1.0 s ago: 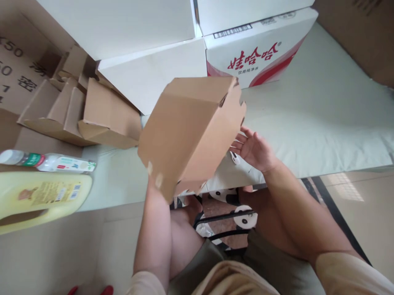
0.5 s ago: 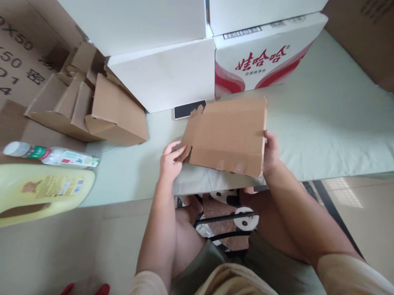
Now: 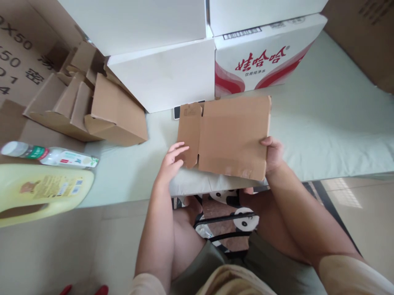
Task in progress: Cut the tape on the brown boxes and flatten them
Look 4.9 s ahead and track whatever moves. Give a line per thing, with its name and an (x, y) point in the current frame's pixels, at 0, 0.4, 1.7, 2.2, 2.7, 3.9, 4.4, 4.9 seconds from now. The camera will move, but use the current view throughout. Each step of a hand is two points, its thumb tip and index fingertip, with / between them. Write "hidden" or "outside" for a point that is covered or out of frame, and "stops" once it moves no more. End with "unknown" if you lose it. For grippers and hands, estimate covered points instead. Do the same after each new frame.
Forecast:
brown cardboard box: (227, 136) (219, 141) (248, 142) (386, 87) (321, 46) stops
brown cardboard box: (117, 113) (117, 113) (117, 113) (117, 113) (117, 113) hidden (189, 156) (198, 148)
white utility knife: (237, 151) (237, 151) (237, 151) (237, 151) (237, 151) hidden (253, 152) (262, 138)
left hand: (182, 160)/(189, 147) (189, 153)/(175, 137) (190, 142)/(186, 142) (195, 145)/(192, 146) (192, 144)/(190, 145) (151, 151)/(152, 152) (135, 167)/(166, 155) (161, 153)/(175, 146)
right hand: (257, 140)/(240, 132) (253, 147)/(240, 141) (283, 140)/(286, 141) outside (284, 120)/(283, 127) unknown

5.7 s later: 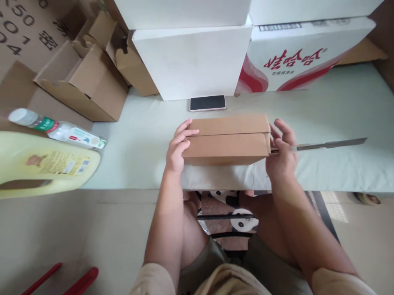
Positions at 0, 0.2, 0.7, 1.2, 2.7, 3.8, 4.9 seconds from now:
brown cardboard box: (227, 139) (215, 135) (214, 117) (212, 134) (171, 118) (212, 126) (216, 130)
white utility knife: (308, 147) (288, 146) (278, 161) (301, 160) (249, 154) (272, 151) hidden
left hand: (188, 142)/(196, 134) (174, 139)/(182, 130) (193, 141)/(198, 133) unknown
right hand: (274, 140)/(269, 126) (269, 138)/(260, 137) (253, 161)/(241, 133) (270, 158)/(247, 151) (250, 151)/(242, 159) (236, 153)/(235, 134) (244, 144)/(249, 147)

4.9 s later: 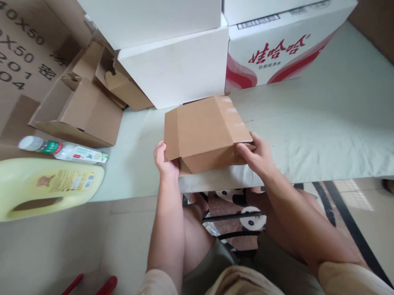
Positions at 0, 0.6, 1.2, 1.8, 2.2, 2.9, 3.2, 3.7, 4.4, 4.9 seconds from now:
brown cardboard box: (206, 133) (223, 146) (218, 157) (213, 142) (209, 129) (232, 142) (231, 142) (227, 139) stops
right hand: (234, 143)/(242, 145) (280, 129)/(283, 148) (262, 133)/(260, 134) unknown

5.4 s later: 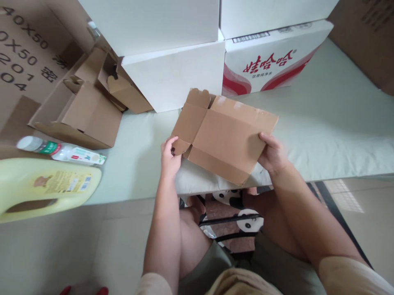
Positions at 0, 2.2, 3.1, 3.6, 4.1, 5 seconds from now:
brown cardboard box: (224, 137) (321, 49) stops
brown cardboard box: (78, 108) (78, 108) (78, 108) (104, 113) (128, 117) (210, 147)
white utility knife: hidden (245, 143) (177, 127) (160, 117) (140, 105) (248, 154)
left hand: (181, 151)/(177, 138) (167, 142)/(169, 145) (149, 150)/(149, 153) (147, 151)/(145, 155) (124, 165)/(129, 168) (163, 136)/(169, 138)
right hand: (257, 133)/(253, 131) (288, 135)/(288, 138) (169, 139)/(177, 139) unknown

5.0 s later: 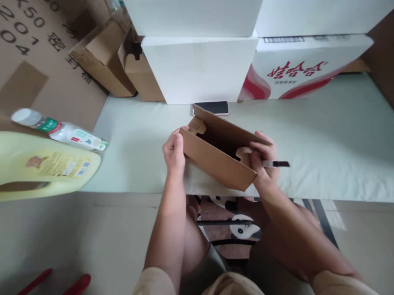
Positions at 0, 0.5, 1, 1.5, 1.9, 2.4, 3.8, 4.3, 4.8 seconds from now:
brown cardboard box: (220, 149) (216, 153) (203, 143) (205, 127) (204, 127) (206, 128) stops
white utility knife: (266, 164) (274, 170) (272, 152) (258, 164) (261, 166) (261, 165) (256, 166) stops
left hand: (178, 131)/(183, 134) (189, 133)/(191, 132) (165, 136)/(171, 130) (171, 132)/(177, 131) (178, 133)/(187, 134) (178, 133)/(188, 138) (178, 134)/(189, 136) stops
right hand: (254, 152)/(250, 146) (255, 159)/(248, 165) (255, 149)/(251, 149) (242, 161)/(235, 144) (244, 163)/(236, 150) (245, 162)/(234, 157) (241, 163)/(232, 162) stops

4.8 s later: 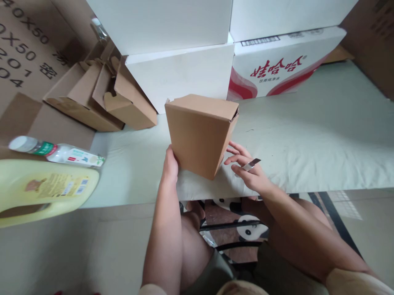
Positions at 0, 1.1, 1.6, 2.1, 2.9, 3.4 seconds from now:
brown cardboard box: (201, 134) (200, 133) (224, 144) (202, 170) (206, 163) (209, 160)
white utility knife: (247, 166) (252, 170) (270, 160) (242, 177) (285, 161) (243, 180)
left hand: (170, 143)/(183, 142) (169, 140)/(189, 141) (200, 154)/(199, 170) (174, 144)/(168, 134) unknown
right hand: (231, 166)/(224, 167) (232, 171)/(223, 168) (247, 159)/(235, 152) (224, 183)/(208, 183) (294, 158)/(289, 152) (225, 177)/(230, 171)

